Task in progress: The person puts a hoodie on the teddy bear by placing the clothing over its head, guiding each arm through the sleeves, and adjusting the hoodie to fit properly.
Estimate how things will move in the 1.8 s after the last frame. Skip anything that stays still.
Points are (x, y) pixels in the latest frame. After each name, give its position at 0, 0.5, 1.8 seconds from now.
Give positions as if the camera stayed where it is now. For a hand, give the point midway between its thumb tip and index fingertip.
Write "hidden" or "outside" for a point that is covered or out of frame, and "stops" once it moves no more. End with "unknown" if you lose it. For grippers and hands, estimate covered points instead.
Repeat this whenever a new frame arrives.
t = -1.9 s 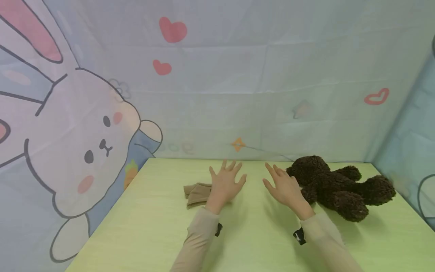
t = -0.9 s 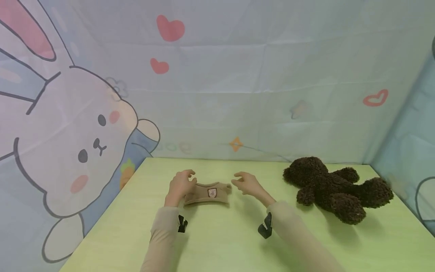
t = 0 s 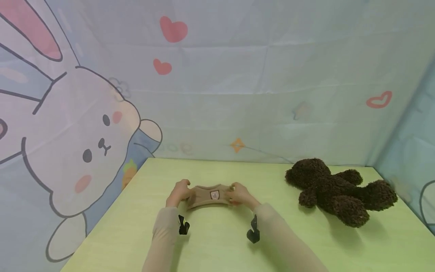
small tan sweater with badge: (210, 196) (212, 197) (303, 166)
left hand: (191, 185) (198, 186) (280, 164)
right hand: (226, 187) (228, 194) (311, 146)

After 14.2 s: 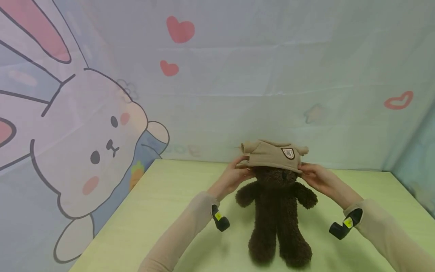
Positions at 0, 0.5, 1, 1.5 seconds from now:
dark brown teddy bear: (277, 202) (273, 186) stops
left hand: (249, 161) (243, 144) (248, 151) (240, 151)
right hand: (293, 161) (289, 152) (293, 152) (288, 149)

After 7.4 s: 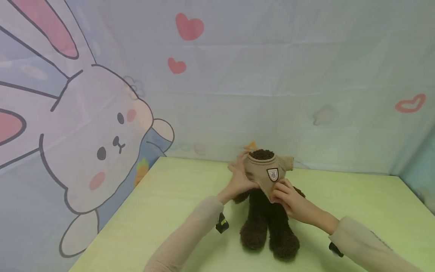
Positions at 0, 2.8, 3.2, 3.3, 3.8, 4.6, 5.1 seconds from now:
small tan sweater with badge: (267, 173) (272, 171) (267, 168) (262, 164) (256, 162) (268, 153) (271, 160)
dark brown teddy bear: (268, 206) (268, 187) (275, 186) (273, 185) (267, 188) stops
left hand: (250, 164) (243, 152) (246, 154) (241, 151) (233, 148) (258, 159) (249, 165)
right hand: (268, 196) (283, 161) unknown

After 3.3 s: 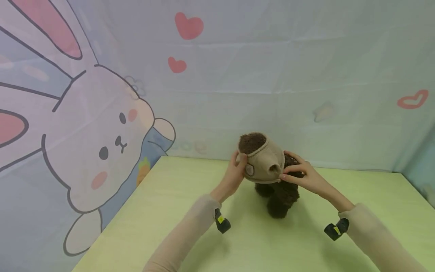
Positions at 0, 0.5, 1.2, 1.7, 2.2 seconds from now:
small tan sweater with badge: (264, 162) (257, 161) (270, 151) (272, 159) (275, 160)
left hand: (242, 150) (235, 147) (259, 157) (250, 164) (252, 162)
right hand: (277, 175) (282, 165) (280, 163) (280, 172) unknown

